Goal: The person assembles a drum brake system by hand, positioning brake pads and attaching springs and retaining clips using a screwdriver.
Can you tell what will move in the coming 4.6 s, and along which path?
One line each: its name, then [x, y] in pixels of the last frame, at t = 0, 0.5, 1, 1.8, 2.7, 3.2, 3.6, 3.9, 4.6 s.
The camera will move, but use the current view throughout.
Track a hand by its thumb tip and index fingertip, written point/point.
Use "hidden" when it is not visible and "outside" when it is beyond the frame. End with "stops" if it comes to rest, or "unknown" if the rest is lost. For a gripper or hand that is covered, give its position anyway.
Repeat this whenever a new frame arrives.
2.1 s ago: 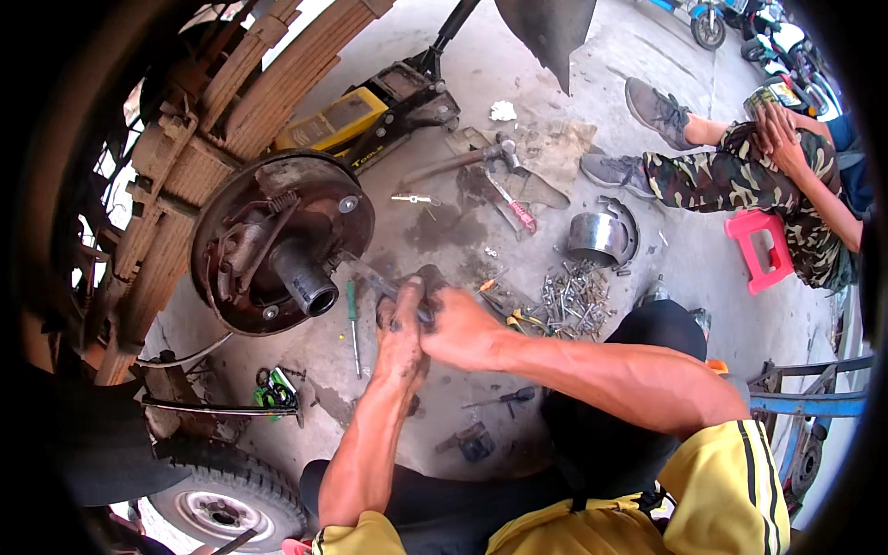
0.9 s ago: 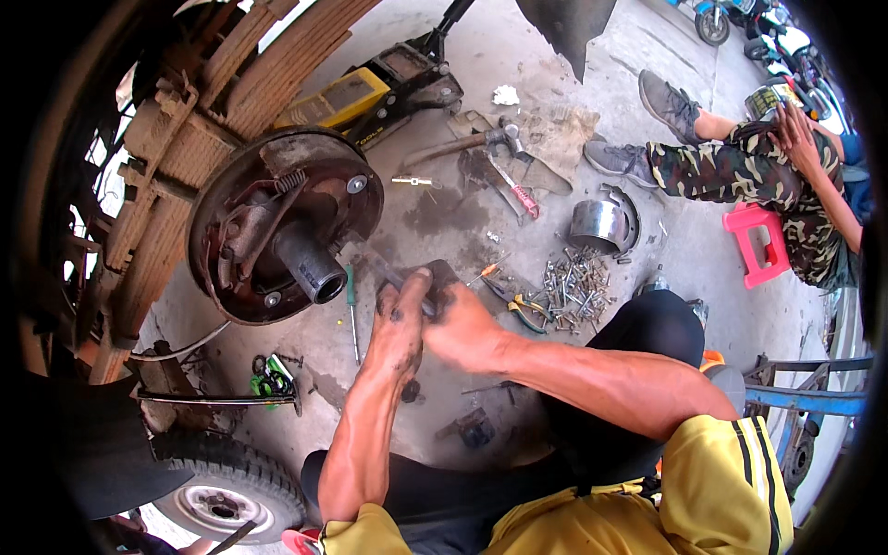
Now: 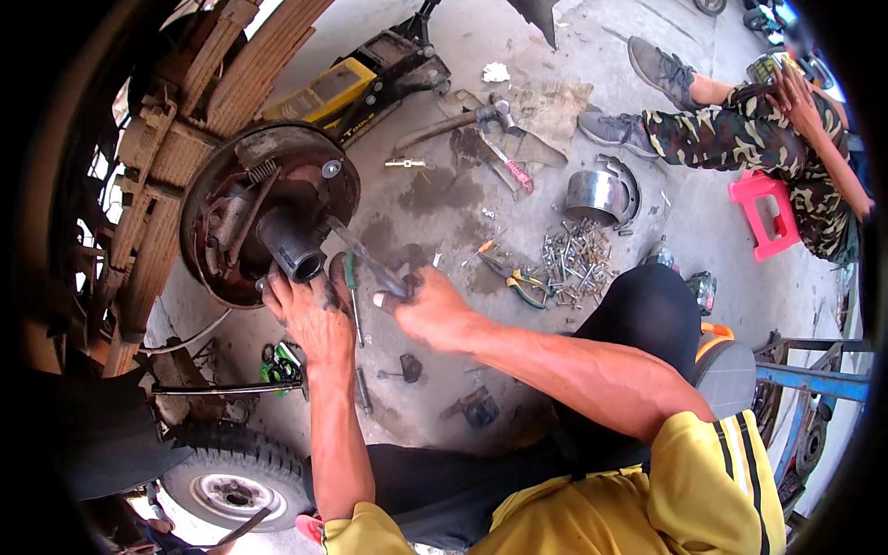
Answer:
dark metal long-nose pliers: [372, 264] [402, 259] [390, 274] hidden [475, 300] stops
left hand: [330, 264]/[314, 256] [312, 254]/[298, 241] [315, 250]/[299, 239] [309, 254]/[301, 241] [304, 251]/[293, 238] [306, 250]/[299, 243] [299, 254]/[297, 245] [297, 250]/[292, 244] [290, 260]/[282, 249]
right hand: [375, 303]/[394, 294] [404, 287]/[428, 286] [394, 290]/[406, 301] [447, 323]/[448, 311] [348, 210]/[350, 197] [341, 221]/[351, 209] [342, 211]/[349, 205] [332, 226]/[332, 228] [314, 238]/[309, 239]

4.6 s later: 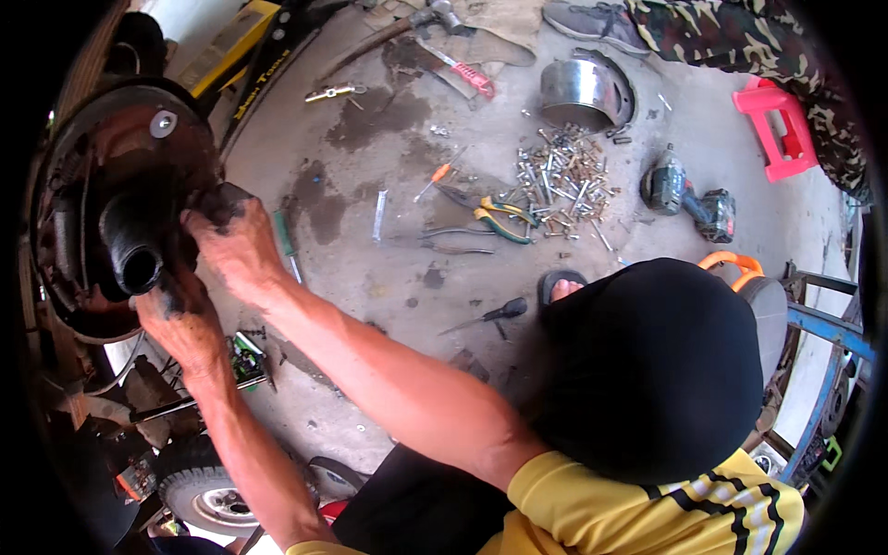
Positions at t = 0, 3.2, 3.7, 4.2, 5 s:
right hand: [194, 209]/[194, 210] [399, 348]/[375, 320] [398, 346]/[401, 330] [323, 228]/[337, 207] [208, 204]/[222, 206]

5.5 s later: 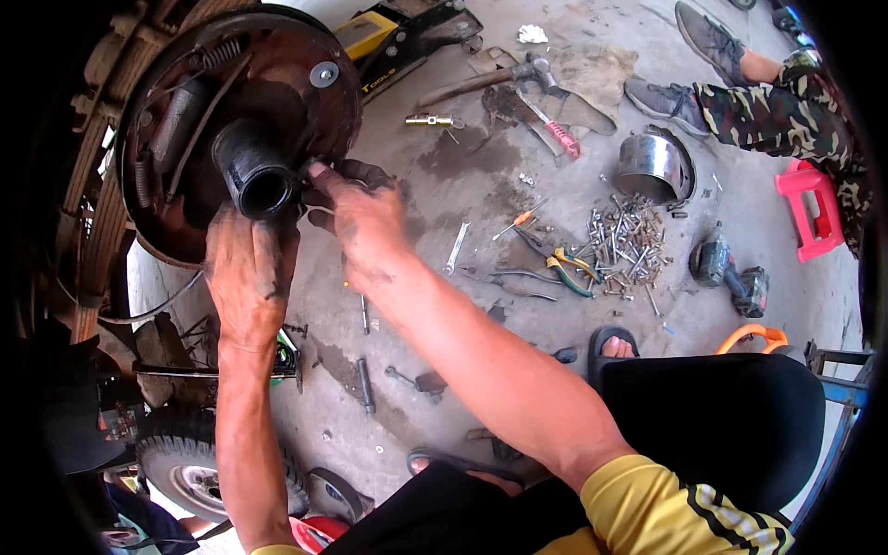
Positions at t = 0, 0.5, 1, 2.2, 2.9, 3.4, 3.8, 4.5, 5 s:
small cylindrical metal brake adjuster: [307, 183] [303, 185] [301, 183] [357, 253] [357, 245] [344, 264] [336, 269] [364, 249] [360, 249]
left hand: [276, 226]/[267, 197] [278, 237]/[274, 209] [259, 234]/[256, 213] [304, 245]/[329, 201] [309, 272]/[313, 223] [353, 296]/[327, 258] [352, 291]/[322, 253] [340, 260]/[348, 255] [322, 237]/[359, 269]
right hand: [314, 167]/[317, 168] [299, 173]/[301, 164] [298, 176]/[303, 168] [371, 265]/[347, 230] [368, 260]/[361, 229] [357, 278]/[350, 249] [356, 255]/[355, 245] [376, 244]/[372, 232] [366, 277]/[359, 240]

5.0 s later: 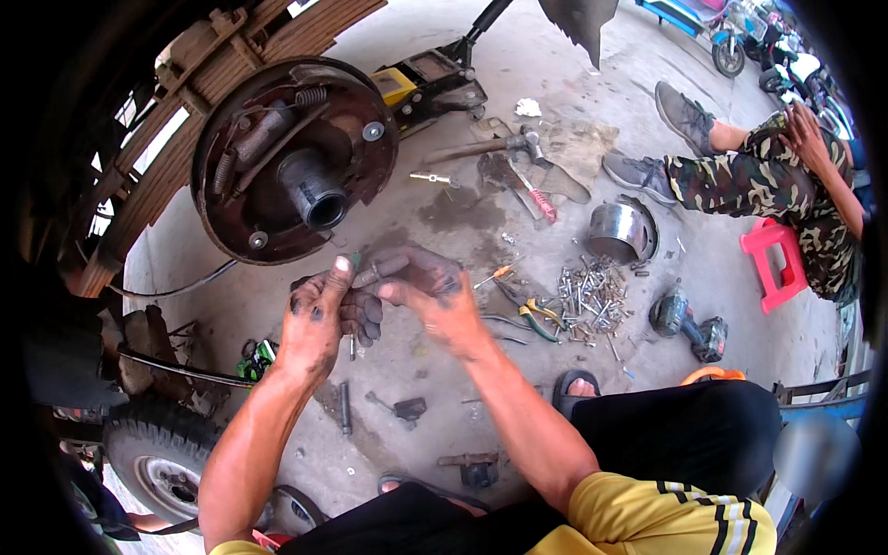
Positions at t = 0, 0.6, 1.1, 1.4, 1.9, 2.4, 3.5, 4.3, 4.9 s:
small cylindrical metal brake adjuster: [377, 272] [383, 266] [373, 263] [371, 257] [370, 254] [362, 262] [340, 293] [374, 238] [387, 221]
left hand: [351, 257]/[372, 289] [360, 276]/[374, 300] [350, 275]/[359, 288] [350, 273]/[352, 287] [351, 267]/[354, 270] [343, 269]/[348, 267] [323, 303]/[326, 308] [321, 292]/[313, 283] [311, 246]/[330, 221]
right hand: [379, 295]/[376, 266] [396, 273]/[382, 268] [390, 275]/[367, 256] [390, 267]/[371, 253] [397, 264]/[380, 254] [385, 263]/[378, 255] [354, 293]/[348, 290] [388, 242]/[382, 234] [394, 228]/[388, 220]

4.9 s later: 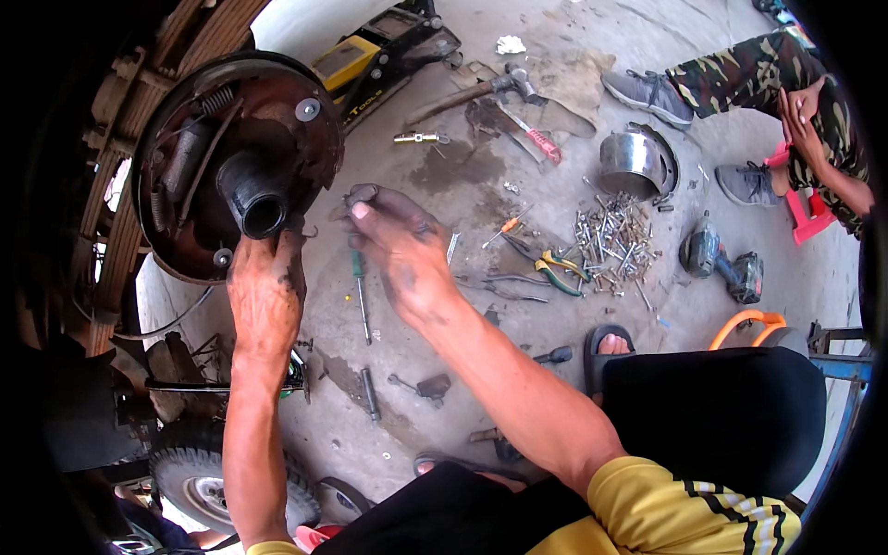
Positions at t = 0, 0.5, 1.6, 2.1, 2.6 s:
small cylindrical metal brake adjuster: [354, 201] [320, 206] [331, 217] [350, 215] [371, 206]
left hand: [283, 246]/[295, 215] [265, 232]/[274, 209] [257, 254]/[262, 234] [264, 250]/[266, 235] [266, 253]/[273, 232]
right hand: [361, 208]/[356, 199] [325, 205]/[322, 199] [343, 223]/[331, 208] [369, 217]/[353, 201] [392, 213]/[376, 191]

